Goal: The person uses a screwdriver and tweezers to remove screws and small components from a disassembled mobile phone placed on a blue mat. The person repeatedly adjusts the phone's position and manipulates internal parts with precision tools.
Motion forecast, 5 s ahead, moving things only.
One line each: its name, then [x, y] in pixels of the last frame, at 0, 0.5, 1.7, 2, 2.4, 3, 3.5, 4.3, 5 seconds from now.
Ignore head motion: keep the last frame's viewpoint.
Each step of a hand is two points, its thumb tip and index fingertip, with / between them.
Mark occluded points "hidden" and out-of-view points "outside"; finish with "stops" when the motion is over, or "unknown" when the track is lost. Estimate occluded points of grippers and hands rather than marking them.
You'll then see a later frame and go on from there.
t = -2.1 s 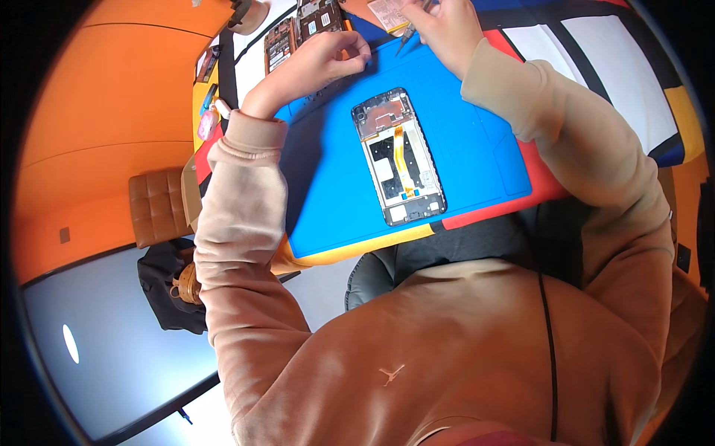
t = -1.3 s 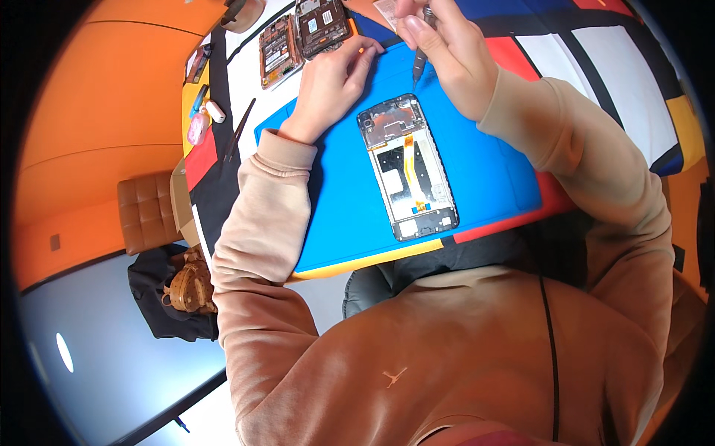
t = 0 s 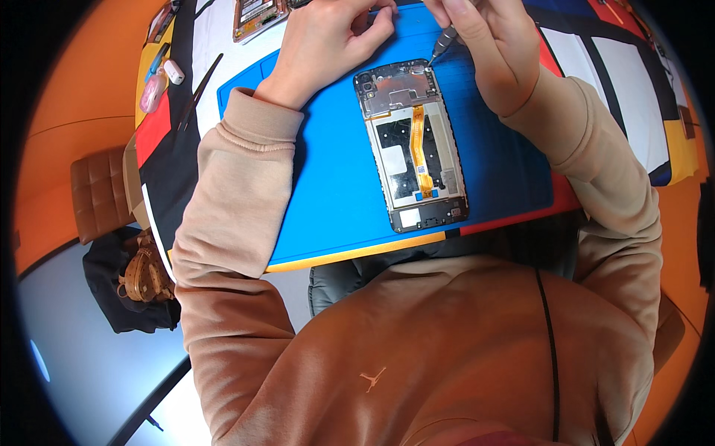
gray metal precision screwdriver: [451, 31] [450, 18] [453, 19] [453, 19] [457, 21] [457, 26] [467, 19] [457, 11] [448, 9]
left hand: [390, 20]/[385, 13] [388, 20]/[382, 15] [389, 20]/[387, 14] [389, 20]/[387, 14] [390, 21]/[390, 16] [392, 20]/[389, 17] [411, 55]/[405, 48] [412, 70]/[411, 63] [407, 68]/[400, 59]
right hand: [446, 2]/outside [426, 25]/[419, 5] [435, 28]/[445, 3] [441, 30]/[447, 5] [447, 25]/[451, 6] [445, 17]/[454, 2] outside outside outside

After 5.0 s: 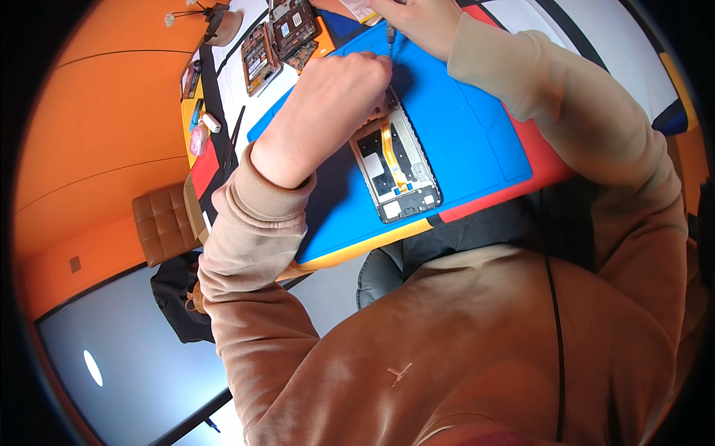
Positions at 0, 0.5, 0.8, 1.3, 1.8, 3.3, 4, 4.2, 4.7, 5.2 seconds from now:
gray metal precision screwdriver: [392, 25] [389, 25] [388, 25] [388, 25] [392, 19] [415, 31] [428, 27] [439, 20] [431, 24] [452, 14]
left hand: [377, 87]/[370, 82] [367, 94]/[364, 86] [375, 90]/[366, 83] [367, 85]/[362, 77] [344, 49]/[341, 41] [372, 82]/[365, 78] [371, 85]/[368, 78] [373, 84]/[369, 79] [374, 86]/[371, 78] [379, 77]/[382, 71]
right hand: outside outside outside outside outside [369, 59]/[355, 43] [396, 58]/[380, 38] [404, 35]/[397, 6] [395, 53]/[382, 31] [395, 17]/outside

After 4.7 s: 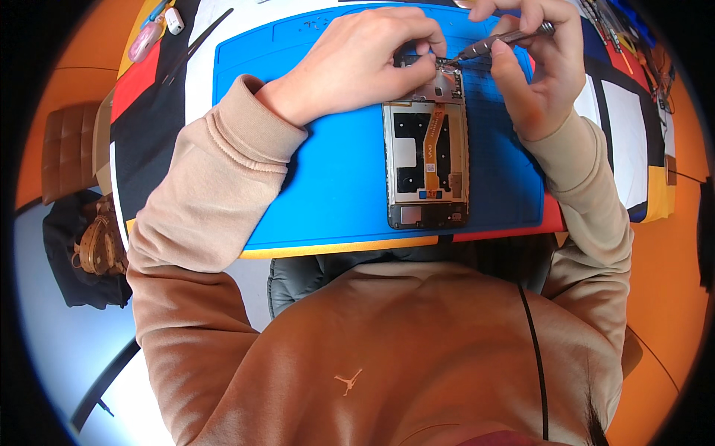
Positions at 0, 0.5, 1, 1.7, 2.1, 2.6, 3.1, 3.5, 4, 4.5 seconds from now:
gray metal precision screwdriver: [502, 41] [521, 46] [526, 70] hidden hidden [585, 86] stops
black straight tweezers: [195, 46] [195, 46] [195, 46] [215, 47] [190, 35] stops
left hand: [431, 63]/[427, 52] [433, 56]/[435, 52] [444, 62]/[444, 57] [379, 79]/[396, 29] [409, 75]/[417, 34] [427, 60]/[426, 60] [428, 61]/[427, 62] [430, 59]/[429, 60] [426, 65]/[435, 57] [425, 71]/[427, 62]
right hand: [491, 51]/[517, 32] [513, 24]/[521, 5] outside [202, 76]/[204, 73] [208, 32]/[199, 29] [581, 1]/outside [576, 10]/[583, 1] outside outside [467, 5]/[492, 8]

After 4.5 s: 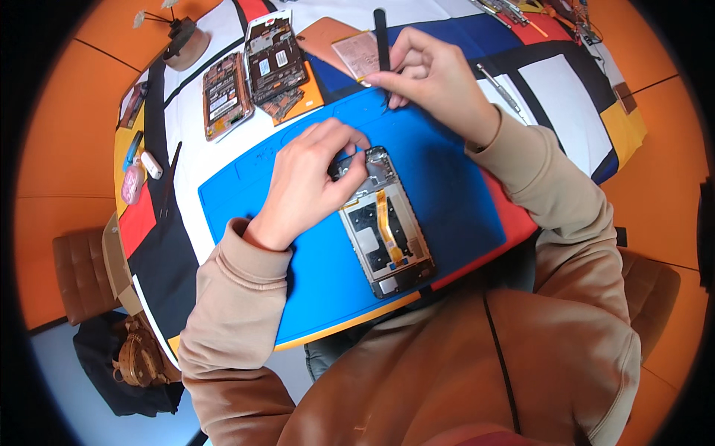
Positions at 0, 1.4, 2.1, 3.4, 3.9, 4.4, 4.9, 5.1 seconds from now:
black curved-tip tweezers: [383, 56] [394, 71] [385, 107] [379, 117] [377, 119] [381, 112] [379, 119] [377, 121]
left hand: [361, 160]/[360, 149] [360, 154]/[361, 149] [359, 149]/[363, 135] [359, 152]/[366, 140] [361, 155]/[364, 144] stops
right hand: [369, 83]/[391, 73] [369, 82]/[370, 82] [360, 140]/[364, 134] [356, 119]/[359, 122] [347, 104]/[351, 123] [348, 123]/[347, 124] [355, 122]/[363, 128] [349, 119]/[355, 127]

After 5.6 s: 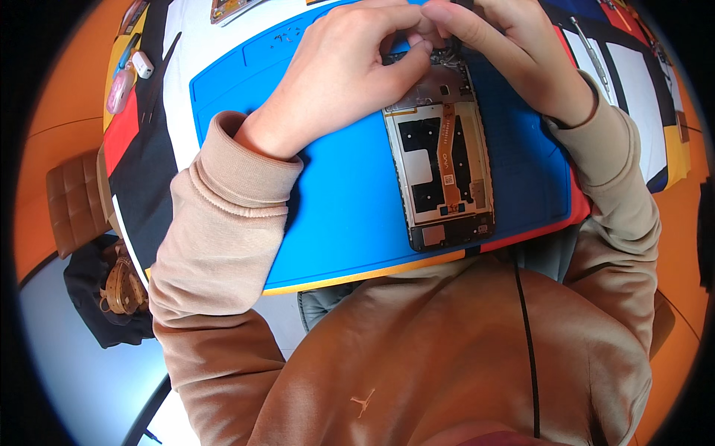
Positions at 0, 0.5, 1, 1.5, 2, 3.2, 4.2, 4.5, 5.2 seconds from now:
black curved-tip tweezers: [459, 18] [457, 16] [463, 14] [471, 17] [469, 11] outside [469, 7] [477, 3] [370, 27]
left hand: [420, 53]/[430, 38] [418, 61]/[430, 45] [422, 53]/[432, 39] [412, 65]/[425, 45] [421, 52]/[427, 42] [425, 50]/[422, 43] [415, 53]/[424, 38] [423, 48]/[428, 35] outside/[390, 8]
right hand: [424, 22]/[422, 21] [423, 43]/[411, 31] [431, 28]/[415, 23] [428, 52]/[420, 36] [435, 44]/[431, 45] [441, 13]/[444, 44] [440, 43]/[436, 47] [449, 22]/[446, 38] [432, 7]/[434, 32]

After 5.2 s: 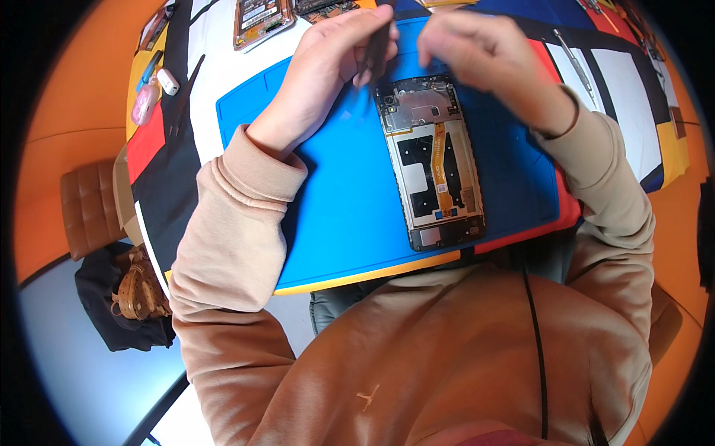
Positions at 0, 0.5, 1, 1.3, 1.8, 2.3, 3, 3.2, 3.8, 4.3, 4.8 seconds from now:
gray metal precision screwdriver: [577, 67] [577, 67] [553, 39] [476, 39] [482, 48] [474, 50] stops
black curved-tip tweezers: [373, 58] [374, 63] [390, 57] [385, 61] [388, 43] [392, 46] stops
left hand: [369, 9]/[389, 39] [396, 17]/[417, 43] [415, 32]/[426, 51] [408, 27]/[420, 42] [402, 33]/[401, 23] [406, 44]/[405, 26] [407, 46]/[406, 27] [407, 46]/[406, 27] [410, 45]/[409, 25] stops
right hand: [421, 41]/[426, 61] [546, 41]/[561, 38] [528, 2]/[538, 14] outside [449, 43]/[447, 6] [447, 44]/[444, 7] [447, 46]/[453, 17] unknown

